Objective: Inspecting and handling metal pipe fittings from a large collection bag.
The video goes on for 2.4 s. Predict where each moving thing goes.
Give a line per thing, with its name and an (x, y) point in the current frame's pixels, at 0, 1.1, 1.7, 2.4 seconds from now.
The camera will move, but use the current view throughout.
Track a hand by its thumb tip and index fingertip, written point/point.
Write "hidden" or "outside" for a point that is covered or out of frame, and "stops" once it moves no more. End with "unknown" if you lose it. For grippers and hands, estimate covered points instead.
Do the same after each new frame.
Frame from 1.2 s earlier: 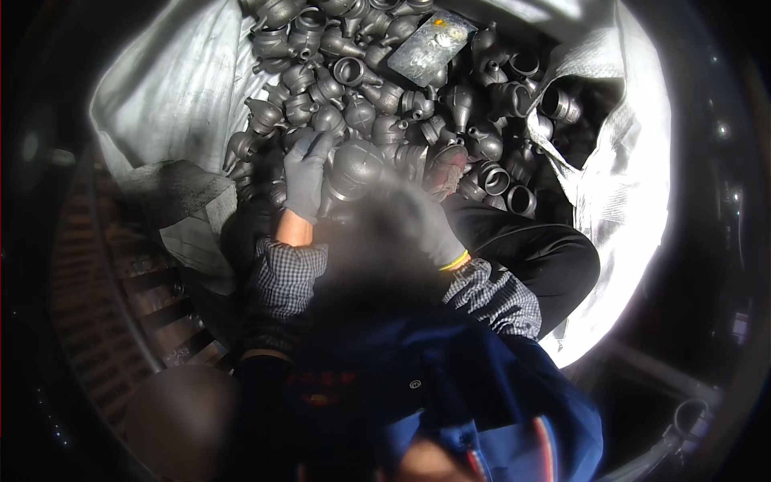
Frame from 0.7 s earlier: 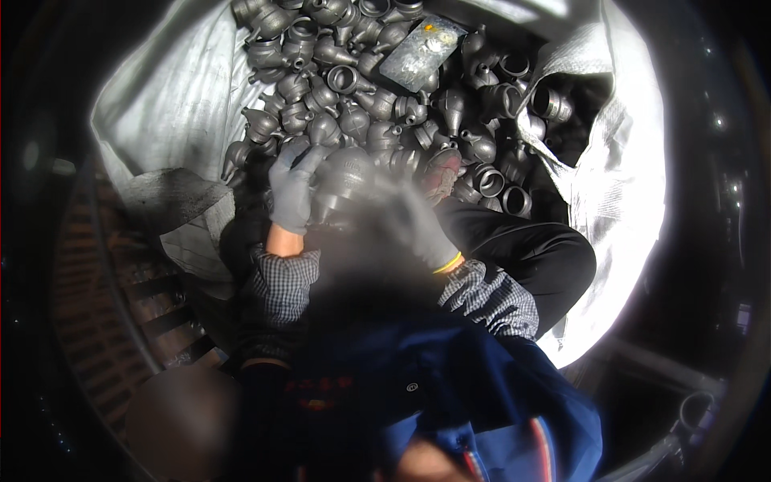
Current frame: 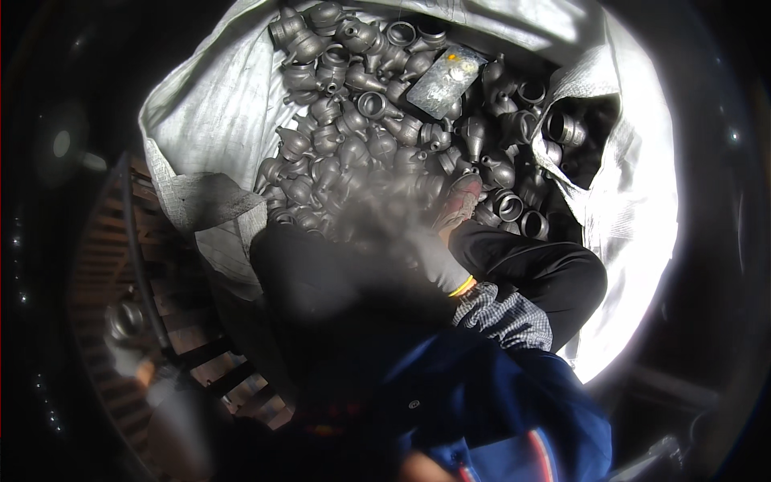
left hand: (114, 342)/(109, 339) (311, 443)/(330, 415) (298, 71)/(292, 60) (349, 91)/(333, 83)
right hand: (403, 234)/(391, 232) (620, 296)/(612, 242) (475, 213)/(458, 202) (465, 212)/(452, 207)

